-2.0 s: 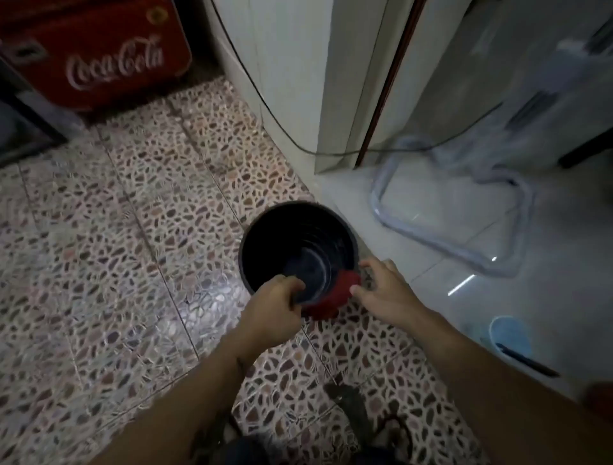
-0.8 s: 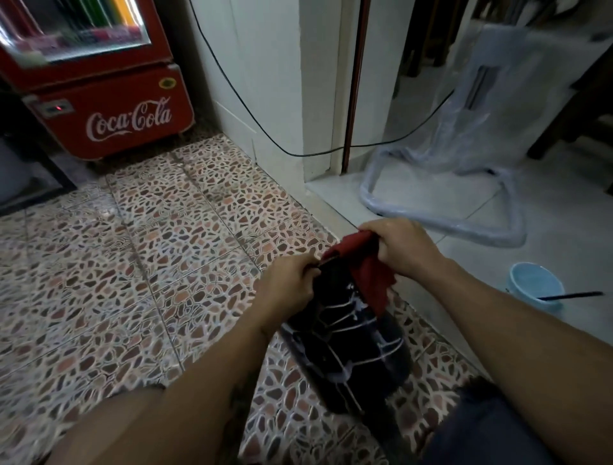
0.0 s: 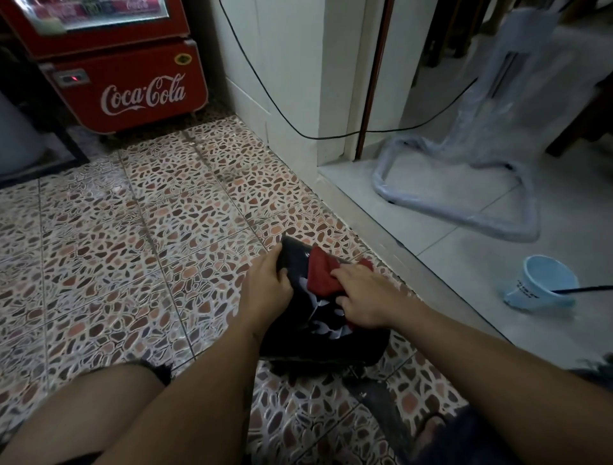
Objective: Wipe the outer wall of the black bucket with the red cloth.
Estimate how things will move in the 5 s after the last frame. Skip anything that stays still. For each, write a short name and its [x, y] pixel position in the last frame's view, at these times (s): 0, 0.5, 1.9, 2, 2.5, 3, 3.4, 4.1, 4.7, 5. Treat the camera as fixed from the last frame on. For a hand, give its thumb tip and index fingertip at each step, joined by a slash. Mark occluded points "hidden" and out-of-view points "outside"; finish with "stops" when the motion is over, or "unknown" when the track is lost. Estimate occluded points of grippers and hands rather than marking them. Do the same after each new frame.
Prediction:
black bucket: [321, 312] [318, 302] [327, 299] [325, 299] [325, 298] [326, 300] [325, 300] [323, 299] [325, 299] [329, 303]
red cloth: [327, 271] [332, 259] [360, 263] [334, 261] [344, 264] [363, 279] [327, 277] [319, 275] [331, 270] [358, 293]
left hand: [283, 268]/[280, 242] [283, 257]/[282, 230] [287, 253]/[284, 230] [287, 251]/[285, 230] [286, 249]/[286, 229] [286, 254]/[285, 232] [287, 250]/[286, 229] [286, 251]/[288, 229] [286, 253]/[286, 232] [288, 251]/[284, 234]
right hand: [338, 297]/[334, 271] [329, 272]/[327, 251] [354, 271]/[357, 256] [328, 271]/[327, 249] [341, 273]/[334, 254] [359, 255]/[358, 270] [314, 258]/[314, 230] [309, 242]/[308, 244] [320, 263]/[324, 252] [359, 271]/[364, 259]

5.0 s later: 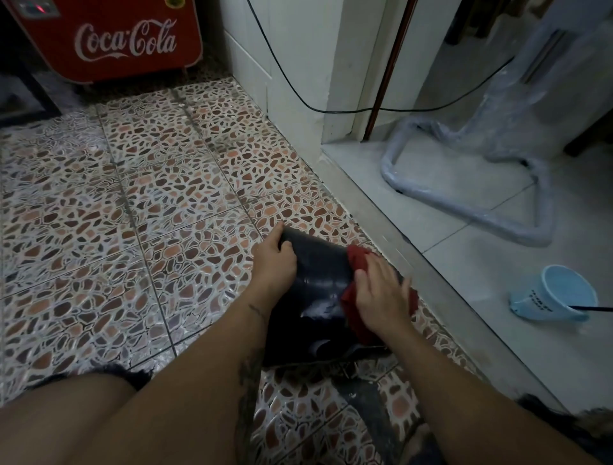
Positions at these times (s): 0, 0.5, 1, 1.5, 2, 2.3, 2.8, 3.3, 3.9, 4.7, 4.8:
black bucket: [326, 302] [329, 307] [328, 317] [324, 343] [321, 331] [314, 326] [318, 321] [319, 318] stops
red cloth: [358, 292] [338, 280] [354, 296] [377, 319] [308, 296] [353, 302] [317, 279] [308, 268] [338, 275] [330, 291] [298, 285]
left hand: [284, 241]/[280, 220] [290, 239]/[279, 217] [282, 272]/[283, 243] [276, 286]/[264, 256] [264, 275]/[261, 246] [264, 269]/[262, 243] [271, 264]/[272, 243] [272, 262]/[274, 240] [273, 254]/[274, 234] stops
right hand: [362, 269]/[367, 255] [343, 278]/[346, 250] [353, 278]/[354, 258] [385, 304]/[384, 282] [308, 321]/[288, 286] [363, 289]/[354, 269] [324, 300]/[299, 274] [314, 295]/[291, 265] [327, 290]/[318, 258] [323, 258]/[326, 252] [292, 257]/[289, 241]

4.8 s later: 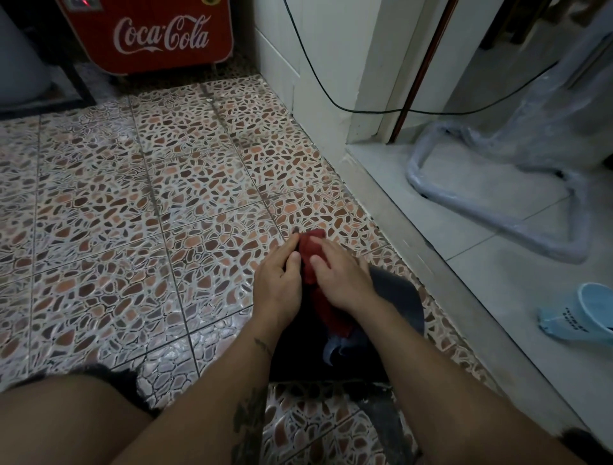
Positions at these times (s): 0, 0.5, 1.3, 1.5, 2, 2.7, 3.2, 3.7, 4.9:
black bucket: [340, 314] [343, 313] [353, 320] [354, 316] [352, 328] [347, 329] [352, 322] stops
red cloth: [319, 283] [378, 293] [359, 290] [370, 281] [342, 289] [324, 273] [404, 282] [391, 290] [355, 290]
left hand: [296, 252]/[300, 233] [301, 248]/[303, 231] [304, 244]/[301, 235] [312, 281]/[302, 244] [304, 258]/[301, 241] [293, 270]/[293, 246] [305, 251]/[304, 234] [302, 241]/[299, 228] [302, 246]/[299, 232]
right hand: [315, 254]/[312, 238] [382, 267]/[383, 270] [352, 311]/[370, 272] [363, 294]/[382, 266] [332, 318]/[336, 275] [323, 284]/[323, 257] [408, 283]/[406, 273] [391, 302]/[401, 274] [352, 316]/[345, 278]

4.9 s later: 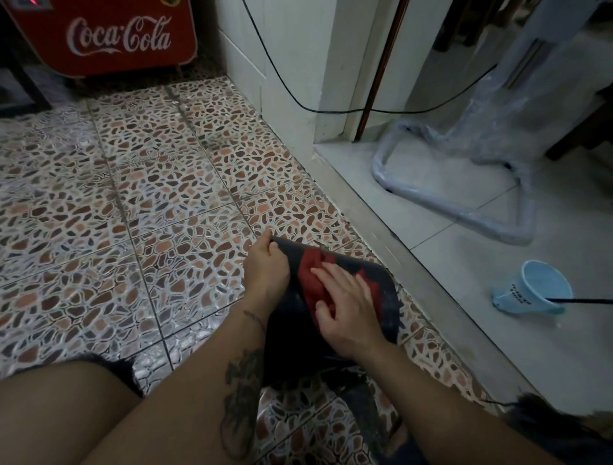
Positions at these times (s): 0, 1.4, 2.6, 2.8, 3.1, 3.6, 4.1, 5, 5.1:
black bucket: [324, 309] [328, 308] [325, 315] [320, 330] [320, 338] [322, 333] [312, 320] [307, 306] [307, 306]
red cloth: [323, 281] [305, 258] [355, 273] [320, 279] [364, 281] [313, 289] [343, 274] [323, 270] [345, 264]
left hand: [271, 243]/[268, 230] [279, 242]/[276, 231] [282, 272]/[281, 246] [264, 262]/[253, 246] [280, 293]/[259, 267] [276, 279]/[257, 260] [264, 262]/[251, 251] [262, 239]/[248, 236] [266, 241]/[254, 237]
right hand: [321, 305]/[313, 271] [319, 273]/[303, 252] [343, 279]/[347, 259] [303, 300]/[300, 265] [351, 291]/[363, 267] [313, 311]/[309, 275] [331, 284]/[335, 257] [320, 287]/[322, 256] [337, 275]/[341, 252]

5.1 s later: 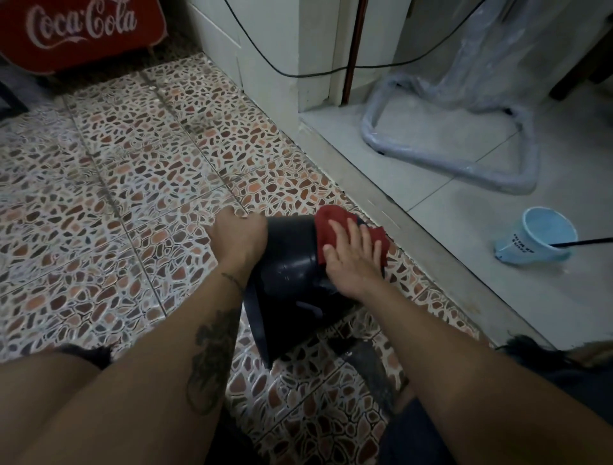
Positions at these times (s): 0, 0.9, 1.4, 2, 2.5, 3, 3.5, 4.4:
black bucket: [302, 278] [308, 282] [305, 274] [300, 260] [304, 259] [308, 262] [313, 262] [310, 253]
red cloth: [337, 232] [304, 252] [323, 237] [341, 222] [341, 228] [349, 217] [327, 237] [330, 228]
left hand: [251, 218]/[240, 215] [260, 233]/[249, 218] [258, 237]/[246, 213] [249, 213]/[239, 192] [250, 207]/[242, 188] [256, 213]/[249, 191] [259, 206]/[254, 187] [272, 232]/[255, 199]
right hand: [329, 245]/[333, 220] [307, 281]/[312, 238] [311, 254]/[323, 217] [333, 231]/[342, 207] [336, 236]/[343, 211] [301, 204]/[297, 203] [313, 254]/[316, 222] [320, 223]/[327, 201]

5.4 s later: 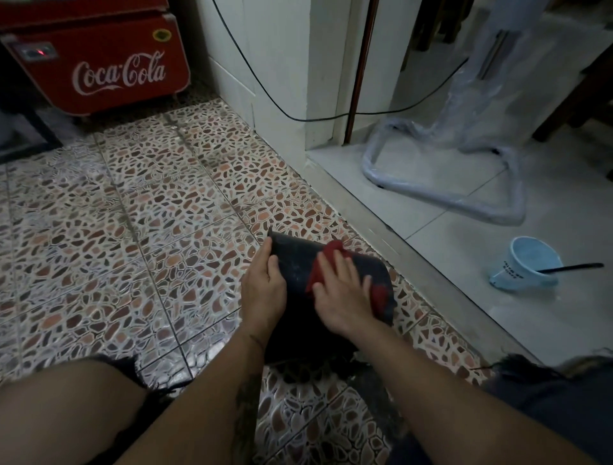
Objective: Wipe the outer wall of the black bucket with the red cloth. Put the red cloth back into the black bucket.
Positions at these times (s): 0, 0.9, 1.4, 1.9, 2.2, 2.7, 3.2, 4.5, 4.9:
black bucket: [321, 297] [320, 290] [321, 287] [323, 285] [324, 284] [331, 290] [336, 305] [290, 231] [289, 230]
red cloth: [333, 268] [343, 259] [339, 273] [367, 273] [346, 244] [352, 248] [386, 302] [359, 265] [356, 290]
left hand: [272, 255]/[270, 236] [271, 243]/[272, 230] [272, 235]/[269, 219] [284, 253]/[278, 231] [280, 253]/[271, 226] [284, 256]/[278, 229] [293, 263]/[290, 237] [302, 255]/[323, 235] [307, 284]/[309, 256]
right hand: [316, 279]/[322, 248] [343, 271]/[331, 247] [327, 300]/[330, 260] [351, 243]/[350, 246] [304, 239]/[294, 235] [309, 243]/[301, 234] [378, 288]/[371, 268] [367, 261]/[370, 254] [359, 270]/[357, 265]

